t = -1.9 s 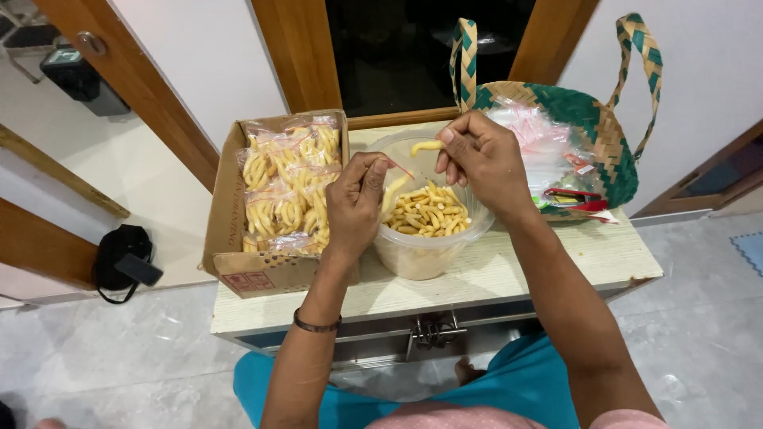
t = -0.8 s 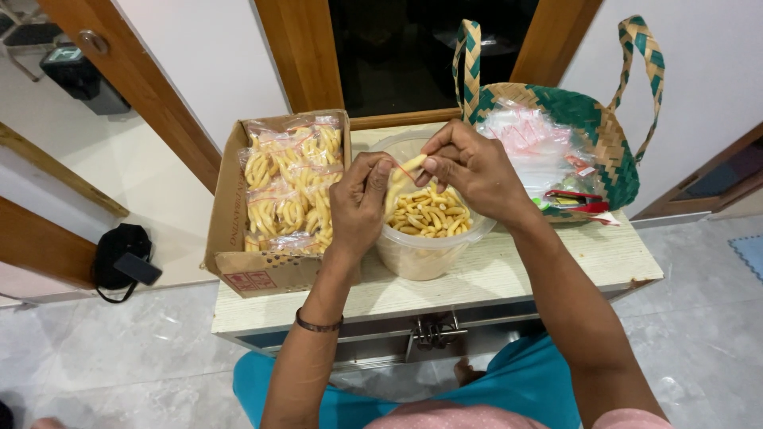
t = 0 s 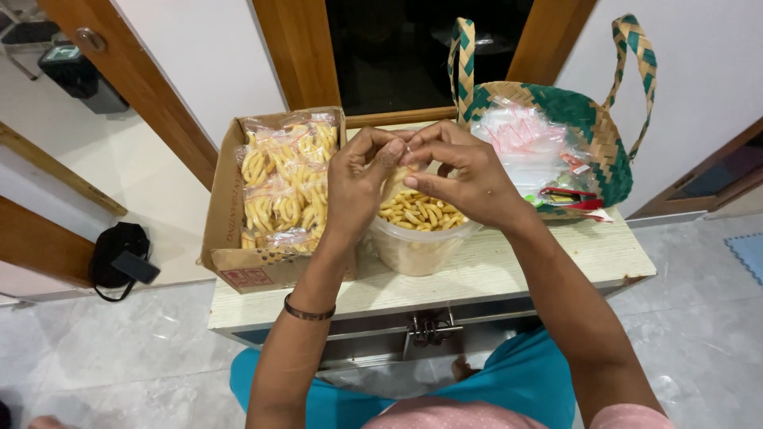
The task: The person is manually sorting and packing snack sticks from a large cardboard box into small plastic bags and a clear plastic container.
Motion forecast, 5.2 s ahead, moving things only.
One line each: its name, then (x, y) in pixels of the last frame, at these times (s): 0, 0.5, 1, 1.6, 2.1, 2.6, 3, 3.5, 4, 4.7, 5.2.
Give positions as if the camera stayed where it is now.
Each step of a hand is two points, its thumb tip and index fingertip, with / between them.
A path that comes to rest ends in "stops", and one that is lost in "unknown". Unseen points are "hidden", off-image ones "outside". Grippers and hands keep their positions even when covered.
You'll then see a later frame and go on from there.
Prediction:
small clear zip bag: (397, 176) (404, 143) (400, 139) (398, 143) (398, 146) (397, 142) (399, 149) (397, 149) (396, 146) (398, 142) (401, 151)
yellow snack stick: hidden hidden hidden hidden (424, 122) (408, 126) (406, 135) (409, 127) (409, 129) hidden hidden
left hand: (399, 144)/(404, 149) (404, 165)/(399, 136) (395, 162)/(387, 134) (391, 162)/(386, 139) (393, 167)/(389, 146) (389, 164)/(382, 140) (394, 168)/(386, 141) (398, 172)/(388, 143) (396, 169)/(386, 139) (396, 172)/(385, 141) (400, 174)/(393, 144)
right hand: (406, 180)/(402, 161) (423, 143)/(417, 136) (418, 237)/(406, 222) (430, 186)/(428, 190) (435, 106)/(442, 109) (421, 115)/(418, 118) (416, 124)/(421, 117) (411, 128)/(422, 104) (410, 140)/(415, 107) (409, 142)/(412, 109) (416, 134)/(416, 125)

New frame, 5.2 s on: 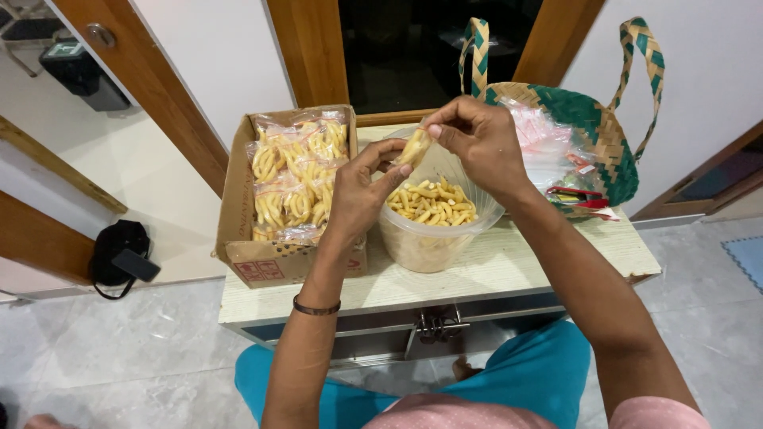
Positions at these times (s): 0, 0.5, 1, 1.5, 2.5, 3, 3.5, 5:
small clear zip bag: (414, 148) (409, 153) (407, 144) (408, 141) (408, 147) (408, 144) (406, 159) (419, 177)
yellow snack stick: hidden hidden hidden (438, 169) (427, 124) (416, 123) (407, 133) hidden
left hand: (412, 170)/(405, 141) (411, 167)/(414, 154) (399, 158)/(404, 164) (402, 158)/(408, 155) (409, 166)/(403, 144) (407, 164)/(400, 132) (390, 150)/(393, 135) (420, 172)/(406, 138)
right hand: (429, 131)/(429, 122) (430, 137)/(428, 132) (436, 217)/(427, 216) (453, 168)/(450, 171) (447, 115)/(451, 109) (426, 124)/(427, 112) (415, 144)/(416, 117) (421, 158)/(421, 161)

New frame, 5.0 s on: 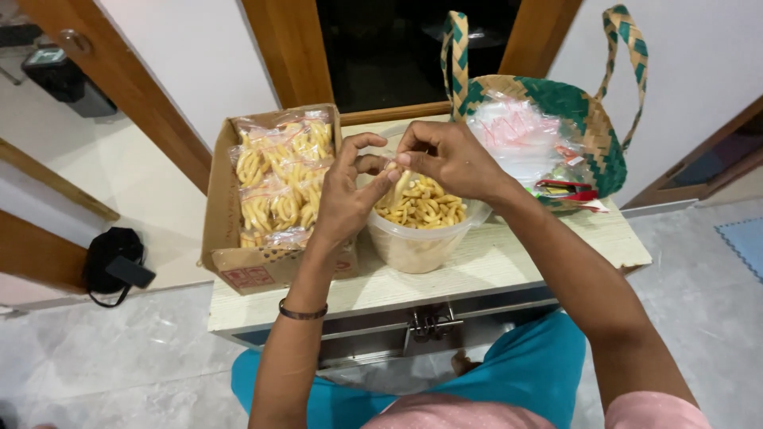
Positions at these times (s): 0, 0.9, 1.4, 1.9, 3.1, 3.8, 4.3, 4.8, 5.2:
small clear zip bag: (399, 179) (243, 160) hidden hidden hidden hidden hidden hidden hidden
small clear zip bag: hidden hidden hidden hidden (527, 96) (416, 159) (418, 160) (380, 158) (375, 160)
left hand: (400, 174)/(384, 140) (252, 167)/(251, 160) (251, 152)/(232, 137) (422, 230)/(412, 228) (415, 208)/(404, 230) (424, 185)/(418, 130) (421, 190)/(420, 129) (402, 165)/(381, 118) (405, 170)/(384, 120)
right hand: (402, 160)/(401, 162) (397, 239)/(396, 215) (390, 233)/(414, 221) (531, 91)/(533, 98) (541, 101)/(534, 101) (428, 167)/(428, 171) (423, 160)/(422, 165) (405, 207)/(414, 206) (401, 239)/(402, 236)

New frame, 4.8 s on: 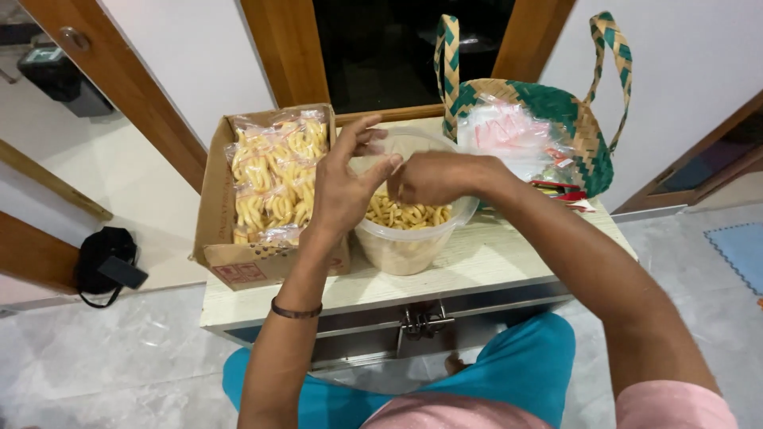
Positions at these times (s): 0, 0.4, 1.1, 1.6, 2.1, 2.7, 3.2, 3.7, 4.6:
small clear zip bag: (379, 155) (374, 157) (389, 149) (385, 158) (384, 162) (386, 152) (391, 164) (386, 162) (400, 142)
curved yellow snack stick: hidden hidden (405, 139) (385, 164) (381, 167) (385, 166) (390, 174) (384, 172) (400, 155)
left hand: (400, 162)/(380, 116) (403, 167)/(383, 118) (408, 172)/(380, 111) (405, 172)/(384, 118) (406, 167)/(385, 115) (411, 170)/(374, 108) (380, 154)/(385, 143) (379, 150)/(383, 145) (405, 170)/(396, 131)
right hand: (402, 204)/(412, 204) (399, 236)/(400, 234) (422, 128)/(419, 126) (417, 136)/(398, 144) (412, 160)/(396, 154) (400, 147)/(393, 165) (406, 141)/(406, 137) (404, 150)/(406, 148) (426, 132)/(423, 128)

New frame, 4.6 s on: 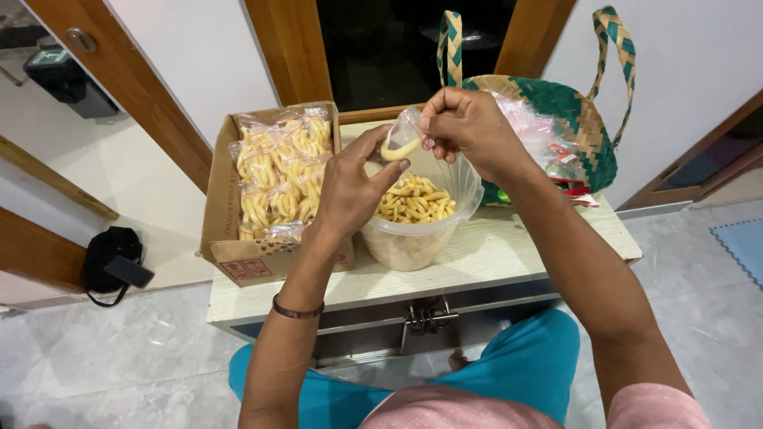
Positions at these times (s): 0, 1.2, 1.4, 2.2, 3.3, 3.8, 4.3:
small clear zip bag: (402, 137) (393, 147) (386, 148) stops
yellow snack stick: hidden hidden hidden hidden (403, 125) (392, 134) (395, 141)
left hand: (407, 166)/(398, 126) (411, 158)/(397, 112) (407, 163)/(396, 114) (403, 163)/(385, 109) stops
right hand: (428, 127)/(424, 123) (421, 171)/(424, 183) (421, 214)/(413, 207) (425, 169)/(418, 171) (397, 133)/(386, 127) (403, 128)/(392, 120) (408, 126)/(400, 114)

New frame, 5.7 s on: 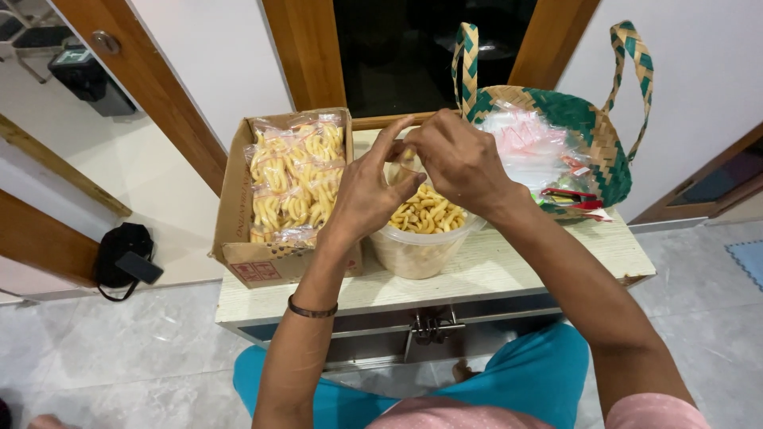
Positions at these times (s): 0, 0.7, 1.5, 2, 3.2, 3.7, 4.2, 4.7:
small clear zip bag: (402, 164) (400, 175) (412, 141) (412, 140) (410, 142) stops
yellow snack stick: (407, 155) (418, 148) (430, 139) (432, 143) (431, 149) (425, 137) stops
left hand: (420, 182)/(411, 121) (392, 165)/(401, 109) (405, 165)/(409, 146) (402, 163)/(407, 144) (399, 161)/(404, 142) (401, 169)/(406, 145) (405, 172)/(411, 147) (397, 162)/(399, 153)
right hand: (415, 139)/(408, 142) (407, 167)/(391, 148) (443, 138)/(442, 130) (446, 136)/(442, 133) (446, 142)/(441, 135) (441, 138)/(437, 132) (430, 149)/(426, 140) (441, 145)/(436, 152)

